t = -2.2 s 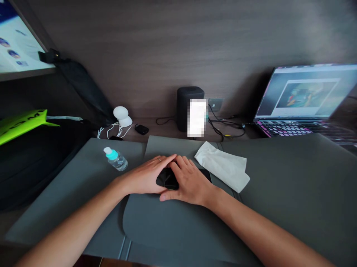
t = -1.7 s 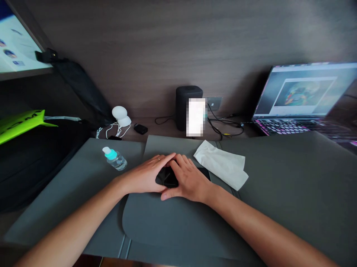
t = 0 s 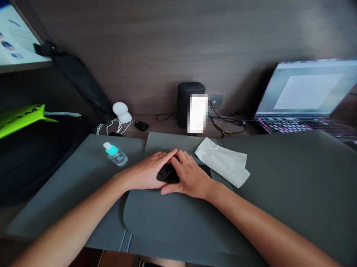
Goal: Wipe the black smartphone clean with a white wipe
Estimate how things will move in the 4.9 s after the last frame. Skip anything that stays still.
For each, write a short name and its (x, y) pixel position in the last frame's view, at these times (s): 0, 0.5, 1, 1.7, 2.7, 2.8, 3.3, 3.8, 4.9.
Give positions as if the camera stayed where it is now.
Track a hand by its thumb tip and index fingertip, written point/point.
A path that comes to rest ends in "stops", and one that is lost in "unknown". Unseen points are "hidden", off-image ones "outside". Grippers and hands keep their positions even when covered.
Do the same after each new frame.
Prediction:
white wipe: (223, 162) (223, 162) (223, 162) (223, 162) (223, 162) (218, 162) (220, 160) (223, 165) (193, 172)
clear glass screen protector: (175, 173) (175, 174) (176, 173) (177, 172) (176, 150) (178, 151) (180, 154) stops
left hand: (169, 186)/(178, 150) (169, 186)/(178, 150) (169, 187)/(178, 149) (171, 185)/(178, 149) (164, 149)/(164, 142) (164, 151)/(163, 141) (173, 168)/(174, 163) (175, 187)/(176, 165) (177, 190)/(178, 161)
right hand: (161, 195)/(167, 163) (161, 196)/(166, 163) (161, 196)/(166, 161) (163, 196)/(166, 162) (203, 159)/(209, 155) (204, 161)/(210, 159) (205, 157)/(209, 159) (213, 156)/(216, 161) (183, 193)/(174, 188)

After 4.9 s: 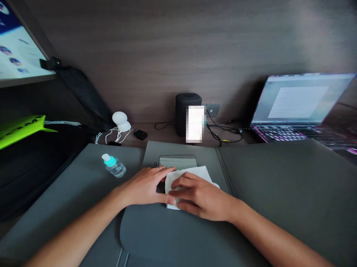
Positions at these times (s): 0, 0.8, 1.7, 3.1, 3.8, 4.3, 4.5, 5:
white wipe: (191, 184) (189, 185) (198, 200) (196, 199) (201, 198) (206, 202) (207, 200) (210, 202)
left hand: (175, 202)/(176, 170) (174, 187)/(178, 172) (174, 181)/(179, 177) (170, 177)/(174, 173) (167, 197)/(177, 172) (166, 196)/(175, 174) (166, 199)/(174, 176) (167, 201)/(174, 174)
right hand: (181, 204)/(172, 199) (176, 217)/(169, 193) (178, 211)/(173, 197) (180, 200)/(172, 194) (184, 200)/(174, 194) (187, 194)/(181, 195) (190, 194)/(182, 194) (192, 196)/(185, 193)

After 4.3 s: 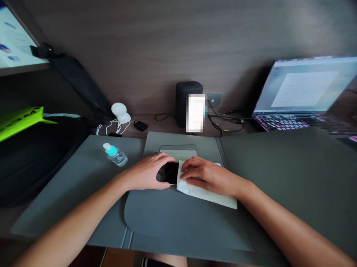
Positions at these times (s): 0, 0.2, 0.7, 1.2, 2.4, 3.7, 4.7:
white wipe: (205, 186) (206, 184) (208, 185) (211, 190) (203, 184) (216, 182) (216, 178)
right hand: (187, 181)/(181, 182) (190, 181)/(182, 181) (192, 183)/(185, 180) (195, 185)/(186, 178) (189, 182)/(181, 181) (196, 181)/(191, 183) (199, 174)/(193, 172)

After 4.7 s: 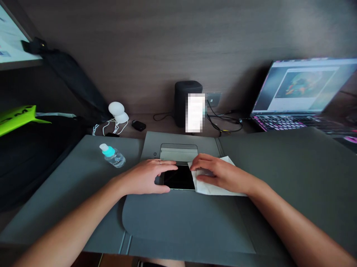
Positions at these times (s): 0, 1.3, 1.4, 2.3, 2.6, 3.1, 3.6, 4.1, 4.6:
white wipe: (217, 179) (217, 182) (217, 184) (217, 182) (217, 181) (206, 184) (207, 183) (206, 182) (210, 184)
right hand: (199, 174)/(193, 173) (196, 180)/(199, 185) (196, 182)/(199, 187) (194, 181)/(196, 187) (193, 178)/(195, 184) (188, 182)/(188, 187) (187, 178)/(185, 182) (187, 179)/(186, 184) (190, 175)/(190, 180)

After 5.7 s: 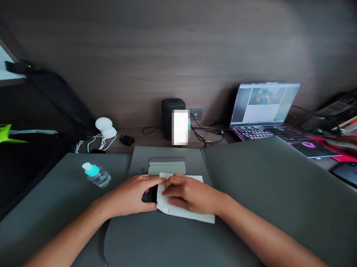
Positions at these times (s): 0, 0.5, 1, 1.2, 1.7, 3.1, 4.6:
white wipe: (185, 198) (179, 193) (175, 198) (177, 194) (174, 196) (185, 196) (198, 196)
left hand: (156, 205)/(167, 182) (158, 206)/(167, 184) (158, 207)/(170, 182) (158, 205)/(169, 179) (153, 225)/(165, 179) (156, 195)/(168, 179) (154, 205)/(166, 178)
right hand: (169, 203)/(162, 199) (167, 210)/(159, 198) (163, 226)/(155, 195) (163, 222)/(155, 198) (163, 230)/(155, 200) (172, 212)/(170, 205) (181, 199)/(175, 196)

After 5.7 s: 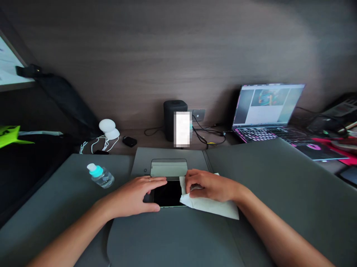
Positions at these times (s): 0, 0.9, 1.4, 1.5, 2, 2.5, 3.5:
white wipe: (208, 199) (206, 200) (208, 201) (206, 201) (198, 200) (189, 197) (176, 195)
left hand: (156, 206)/(168, 180) (156, 206)/(168, 179) (156, 206)/(168, 179) (156, 207)/(167, 179) (157, 206)/(168, 179) (157, 207)/(166, 176) (154, 218)/(168, 177)
right hand: (190, 194)/(189, 197) (188, 198)/(188, 201) (190, 202)/(188, 205) (188, 200)/(187, 204) (184, 204)/(180, 207) (174, 200)/(166, 197) (165, 225)/(157, 203)

